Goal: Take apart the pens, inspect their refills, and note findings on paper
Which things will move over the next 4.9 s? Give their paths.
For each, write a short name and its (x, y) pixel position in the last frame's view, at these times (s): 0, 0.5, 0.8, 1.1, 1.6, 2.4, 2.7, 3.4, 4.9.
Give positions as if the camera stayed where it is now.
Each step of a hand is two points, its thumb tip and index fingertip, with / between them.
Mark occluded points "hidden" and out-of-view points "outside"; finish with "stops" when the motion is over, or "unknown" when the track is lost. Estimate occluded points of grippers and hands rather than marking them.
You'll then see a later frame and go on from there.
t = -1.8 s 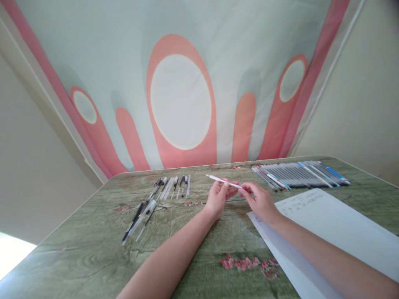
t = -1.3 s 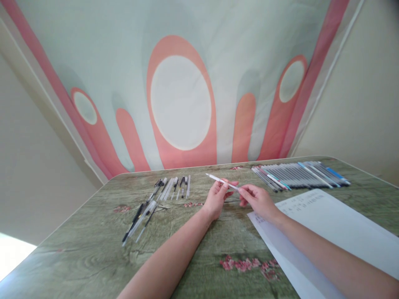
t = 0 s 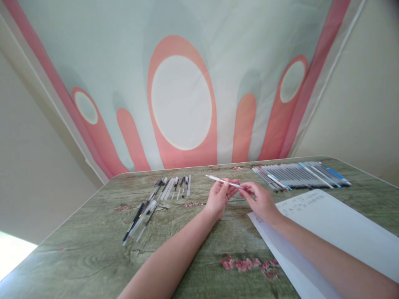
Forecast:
white pen barrel: (224, 181) (224, 182) (224, 180) (224, 180) (222, 181) (226, 183) (225, 182) (222, 179) (202, 169)
left hand: (228, 183)/(229, 182) (229, 184)/(230, 183) (228, 184)/(231, 183) (229, 184)/(232, 183) (223, 179)/(231, 184) (229, 180)/(242, 183) (227, 178)/(240, 181) (222, 175)/(234, 177) (201, 164)/(211, 166)
right hand: (241, 193)/(241, 188) (242, 192)/(240, 190) (241, 190)/(239, 194) (242, 190)/(242, 195) (239, 191)/(239, 193) (245, 186)/(246, 199) (245, 186)/(245, 198) (244, 189)/(243, 191) (246, 186)/(247, 189)

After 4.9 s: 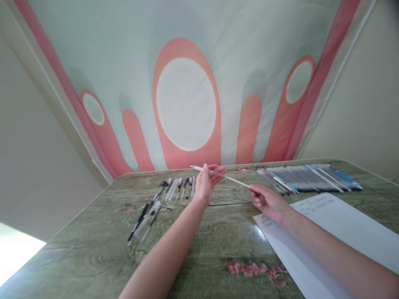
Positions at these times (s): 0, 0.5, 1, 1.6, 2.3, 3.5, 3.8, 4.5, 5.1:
white pen barrel: (207, 170) (208, 171) (215, 176) (225, 182) (229, 185) (231, 187) (231, 187) (229, 186) (228, 187)
left hand: (206, 165)/(216, 167) (206, 165)/(217, 168) (214, 170)/(224, 173) (224, 177)/(234, 180) (230, 182)/(238, 184) (227, 182)/(236, 187) (231, 183)/(241, 188) (227, 182)/(234, 185) (229, 183)/(236, 187)
right hand: (252, 188)/(253, 191) (252, 188)/(253, 192) (249, 190)/(249, 193) (246, 192)/(244, 195) (247, 190)/(246, 193) (245, 195)/(242, 191) (246, 196)/(241, 188) (247, 195)/(244, 186) (248, 196)/(243, 189)

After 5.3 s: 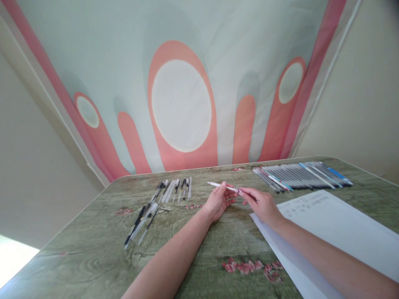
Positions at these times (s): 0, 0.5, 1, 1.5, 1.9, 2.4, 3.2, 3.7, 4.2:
right hand: (244, 195)/(239, 191) (244, 191)/(242, 198) (242, 191)/(240, 196) (246, 193)/(241, 189) (245, 193)/(241, 190) (245, 194)/(240, 191) (241, 190)/(236, 190) (244, 195)/(239, 190) (243, 188)/(241, 200)

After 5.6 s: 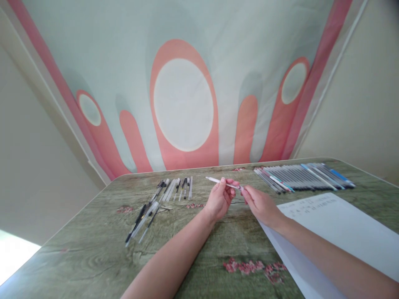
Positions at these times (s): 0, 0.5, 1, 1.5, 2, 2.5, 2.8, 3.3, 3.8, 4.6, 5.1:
white pen barrel: (223, 183) (224, 183) (224, 183) (223, 182) (224, 177) (224, 177) (225, 179) (225, 180) (226, 180) (234, 187) (241, 191)
left hand: (224, 179)/(232, 182) (227, 180)/(236, 183) (225, 178)/(234, 182) (225, 178)/(234, 181) (223, 173)/(233, 173) (223, 172)/(232, 175) (224, 174)/(232, 178) (223, 175)/(232, 179) (219, 174)/(226, 176) (229, 184)/(233, 184) (237, 187)/(242, 187)
right hand: (243, 193)/(245, 200) (245, 187)/(248, 200) (246, 193)/(242, 191) (245, 188)/(242, 196) (248, 191)/(243, 182) (252, 191)/(244, 181) (251, 194)/(243, 183) (250, 193)/(242, 184) (250, 193)/(243, 185) (246, 197)/(245, 197) (268, 203)/(262, 198)

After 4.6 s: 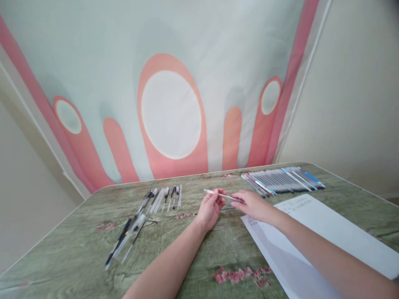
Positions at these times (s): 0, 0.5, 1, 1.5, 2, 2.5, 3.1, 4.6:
white pen barrel: (222, 195) (229, 200) (235, 201) (234, 200) (234, 202) (234, 200) (232, 200) (224, 198)
translucent pen cap: hidden (262, 212) (265, 214) (268, 215) (269, 216) (269, 217) (269, 218) (262, 211)
left hand: (217, 192)/(221, 192) (225, 195)/(230, 195) (231, 200)/(238, 198) (229, 198)/(235, 197) (232, 201)/(237, 199) (229, 198)/(235, 196) (230, 198)/(235, 198) (221, 195)/(224, 193)
right hand: (233, 205)/(232, 205) (253, 209)/(248, 204) (258, 206)/(254, 212) (258, 213)/(253, 205) (258, 211)/(253, 207) (256, 214)/(252, 203) (258, 215)/(251, 205) (262, 209)/(253, 202)

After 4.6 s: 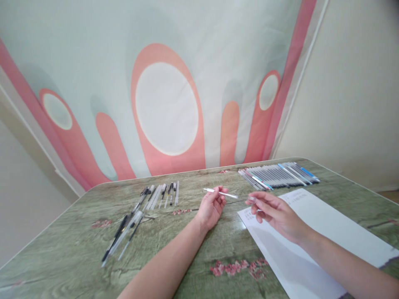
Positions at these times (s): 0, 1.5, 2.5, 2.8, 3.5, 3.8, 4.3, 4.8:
white pen barrel: (221, 193) (223, 210) (225, 202) stops
translucent pen cap: (259, 205) (260, 204) (260, 212) (264, 207) (267, 201) (264, 203) (265, 201) (266, 199)
left hand: (218, 190)/(221, 188) (227, 205)/(221, 194) (246, 209)/(250, 208) (247, 210)/(253, 208) (241, 200)/(242, 200) (240, 199)/(241, 194) (244, 202)/(243, 196) (251, 208)/(249, 206)
right hand: (258, 203)/(250, 197) (258, 208)/(249, 200) (253, 214)/(244, 211) (256, 204)/(248, 203) (264, 194)/(260, 199) (258, 203)/(253, 203) (257, 216)/(252, 217) (258, 201)/(254, 196)

